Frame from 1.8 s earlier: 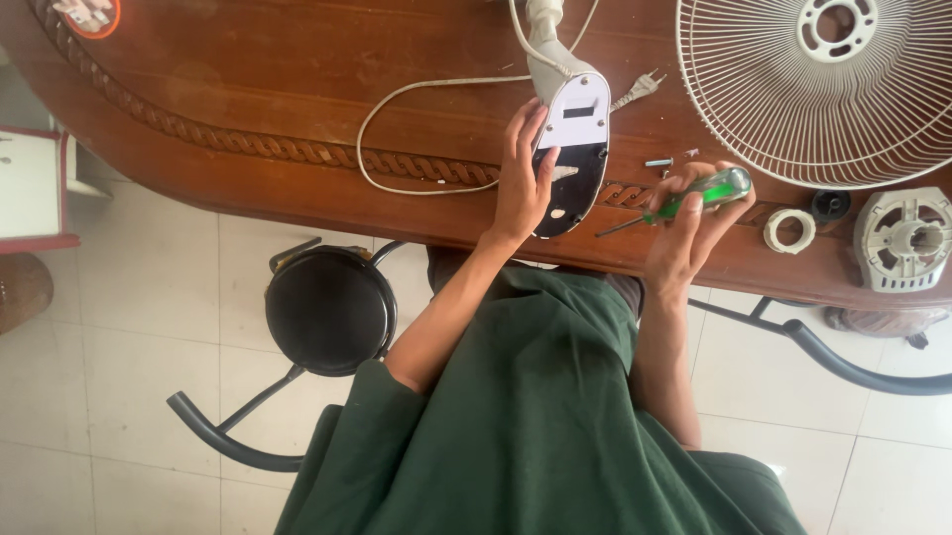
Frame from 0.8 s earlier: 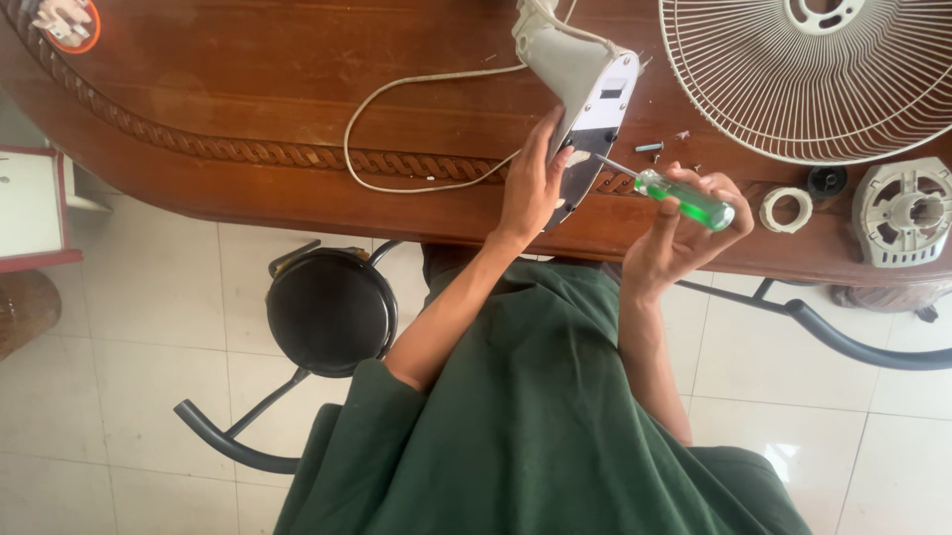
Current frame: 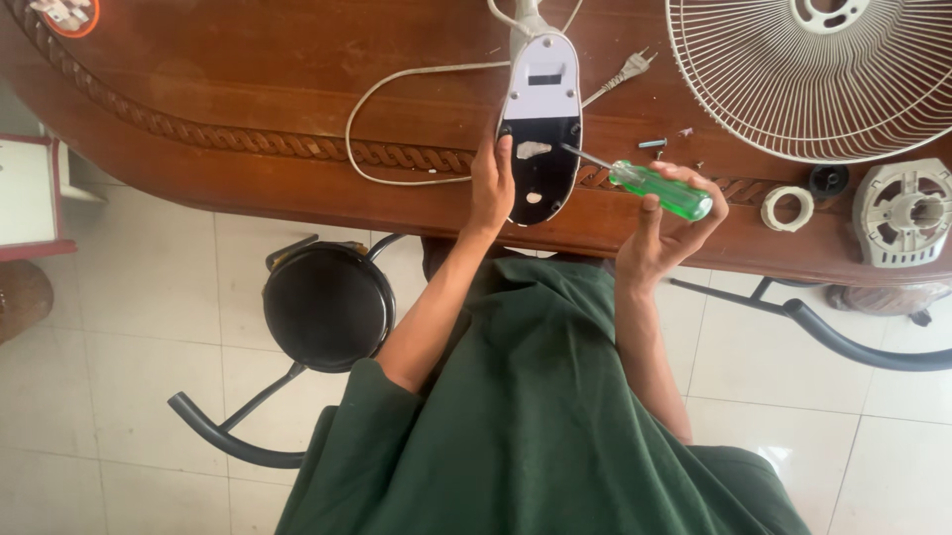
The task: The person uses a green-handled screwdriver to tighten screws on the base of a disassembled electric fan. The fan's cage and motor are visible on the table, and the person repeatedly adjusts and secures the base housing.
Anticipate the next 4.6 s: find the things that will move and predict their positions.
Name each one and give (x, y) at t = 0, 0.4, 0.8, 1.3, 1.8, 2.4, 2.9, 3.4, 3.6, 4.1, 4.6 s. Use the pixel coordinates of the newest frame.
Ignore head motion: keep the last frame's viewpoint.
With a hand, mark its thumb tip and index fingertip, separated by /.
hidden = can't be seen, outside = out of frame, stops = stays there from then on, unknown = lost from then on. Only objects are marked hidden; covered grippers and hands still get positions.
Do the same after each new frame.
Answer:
green-handled screwdriver: (640, 180) (617, 185) (594, 192) (600, 197) (610, 200) (631, 196) (626, 194) (604, 191) (596, 190) (627, 185) (642, 182)
white fan stand with motor and cord: (543, 89) (546, 102) (532, 106) (536, 106) (539, 105) (547, 102) stops
left hand: (506, 136)/(500, 103) (513, 152)/(504, 120) (527, 138)/(509, 91) (574, 138)/(579, 87) (567, 129)/(564, 93) (574, 123)/(568, 110) stops
right hand: (646, 198)/(690, 181) (617, 207)/(660, 195) (589, 219)/(632, 208) (593, 225)/(633, 210) (608, 223)/(647, 211) (620, 224)/(665, 216) (614, 222)/(656, 214) (577, 219)/(626, 216) (568, 214)/(617, 212) (614, 199)/(668, 200) (637, 196)/(687, 193)

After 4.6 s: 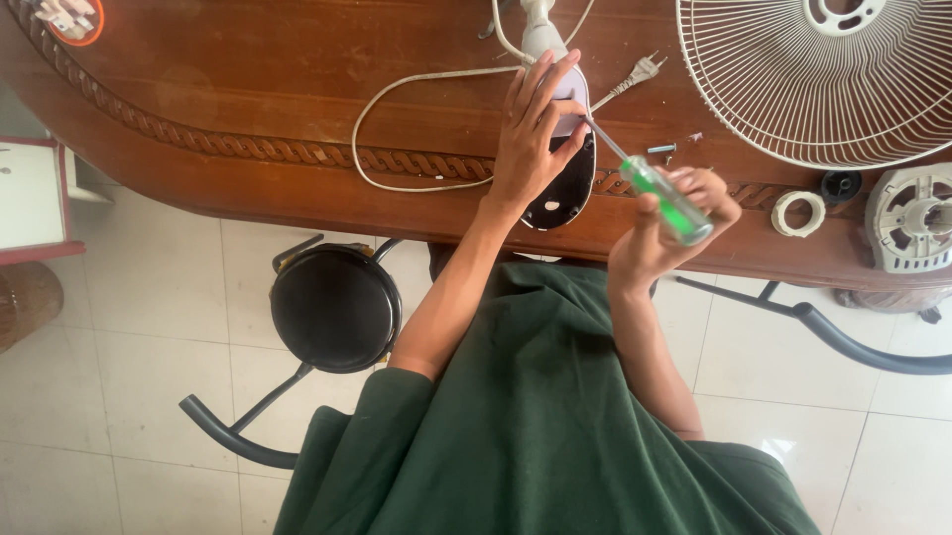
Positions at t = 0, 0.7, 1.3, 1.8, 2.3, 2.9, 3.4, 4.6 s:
green-handled screwdriver: (650, 184) (606, 194) (642, 184) (622, 190) (623, 194) (617, 191) (611, 195) (619, 190)
right hand: (645, 200)/(696, 196) (581, 215)/(624, 204) (644, 234)/(690, 219) (623, 255)/(648, 229) (629, 269)/(632, 248) (633, 261)/(640, 244) (593, 256)/(622, 249) (624, 256)/(632, 242)

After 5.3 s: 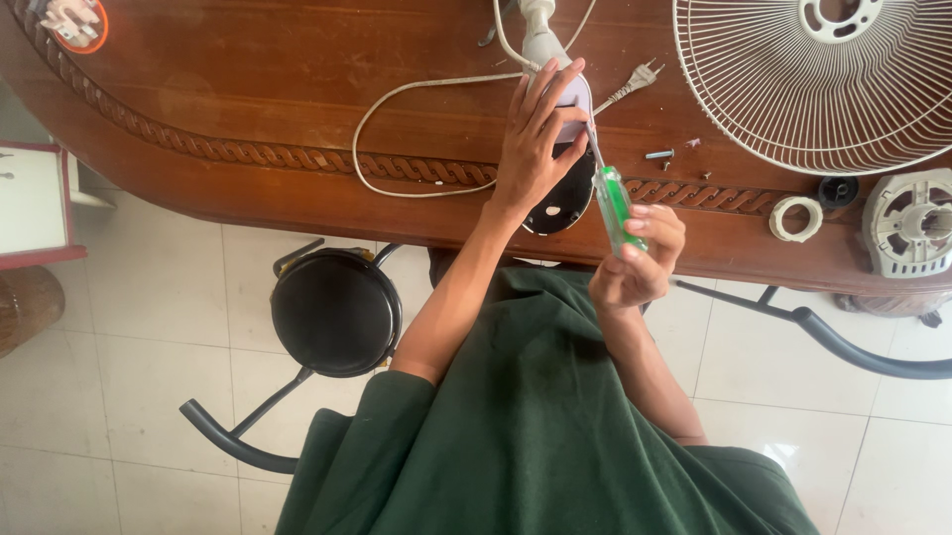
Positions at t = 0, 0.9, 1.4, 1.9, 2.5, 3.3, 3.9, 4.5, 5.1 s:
white fan stand with motor and cord: (559, 107) (558, 108) (559, 108) (558, 105) (562, 92) (566, 93) (567, 89) stops
right hand: (609, 261)/(624, 247) (631, 265)/(652, 250) (627, 263)/(639, 247) (610, 248)/(627, 253) (620, 260)/(628, 246) (620, 246)/(667, 242) (603, 251)/(629, 242) (630, 244)/(649, 232) (612, 244)/(629, 231)

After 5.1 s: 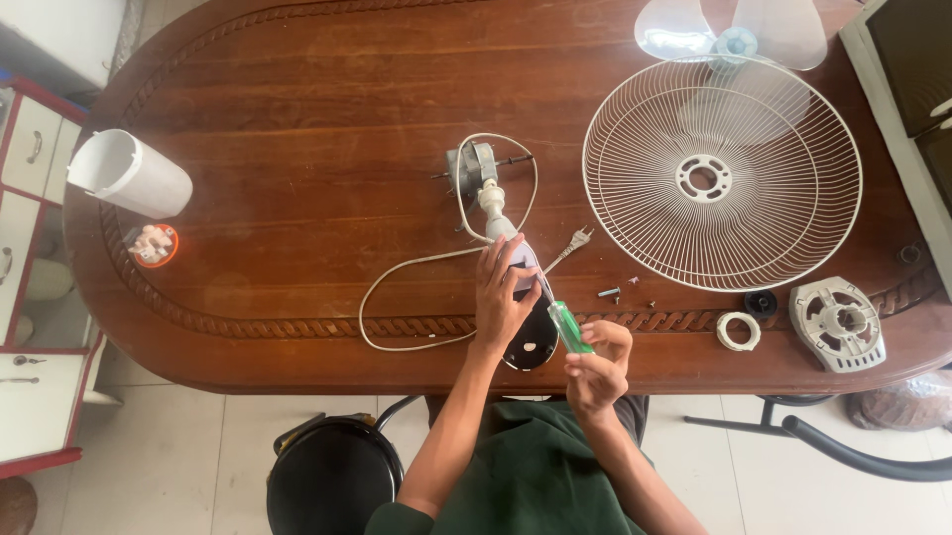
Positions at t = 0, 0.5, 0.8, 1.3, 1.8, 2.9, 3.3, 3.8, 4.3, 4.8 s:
green-handled screwdriver: (564, 320) (565, 317) (565, 319) (562, 319) (560, 319) (560, 322) (561, 316) (555, 311) (543, 314) (542, 321)
right hand: (562, 363)/(573, 352) (577, 359)/(577, 348) (563, 370)/(573, 354) (555, 358)/(567, 350) (558, 358)/(564, 353) (552, 361)/(570, 350) (562, 358)/(580, 351) (551, 368)/(569, 355) (527, 359)/(538, 348) (528, 372)/(540, 362)

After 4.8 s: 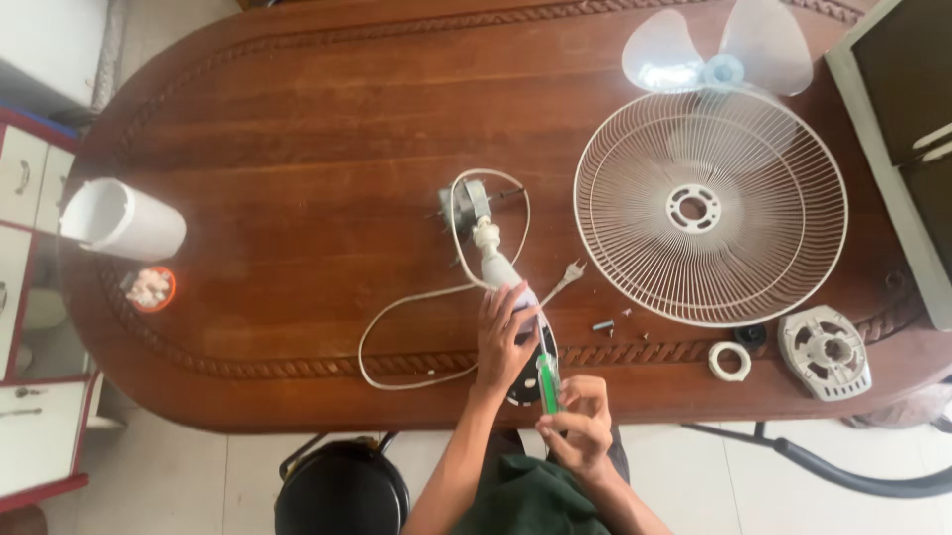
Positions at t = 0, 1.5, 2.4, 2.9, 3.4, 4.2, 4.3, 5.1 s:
green-handled screwdriver: (547, 374) (556, 365) (563, 358) stops
right hand: (534, 425)/(546, 418) (555, 403)/(567, 390) (561, 391)/(577, 388) (580, 395)/(596, 378) (567, 395)/(578, 386) (564, 402)/(570, 389) (563, 399)/(570, 391) (590, 404)/(585, 389)

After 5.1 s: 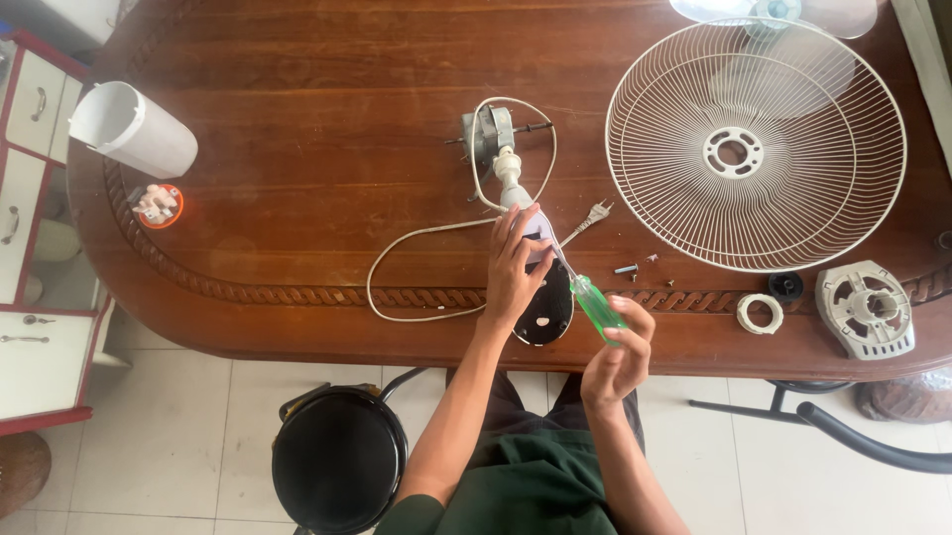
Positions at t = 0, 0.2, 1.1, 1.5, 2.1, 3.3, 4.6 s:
green-handled screwdriver: (591, 299) (586, 300) (589, 299) (589, 297) (578, 299) (579, 302) (563, 305)
right hand: (613, 346)/(608, 330) (589, 340)/(600, 334) (588, 339)/(601, 335) (596, 340)/(609, 326) (572, 340)/(582, 336) (584, 345)/(617, 329) (566, 353)/(587, 339)

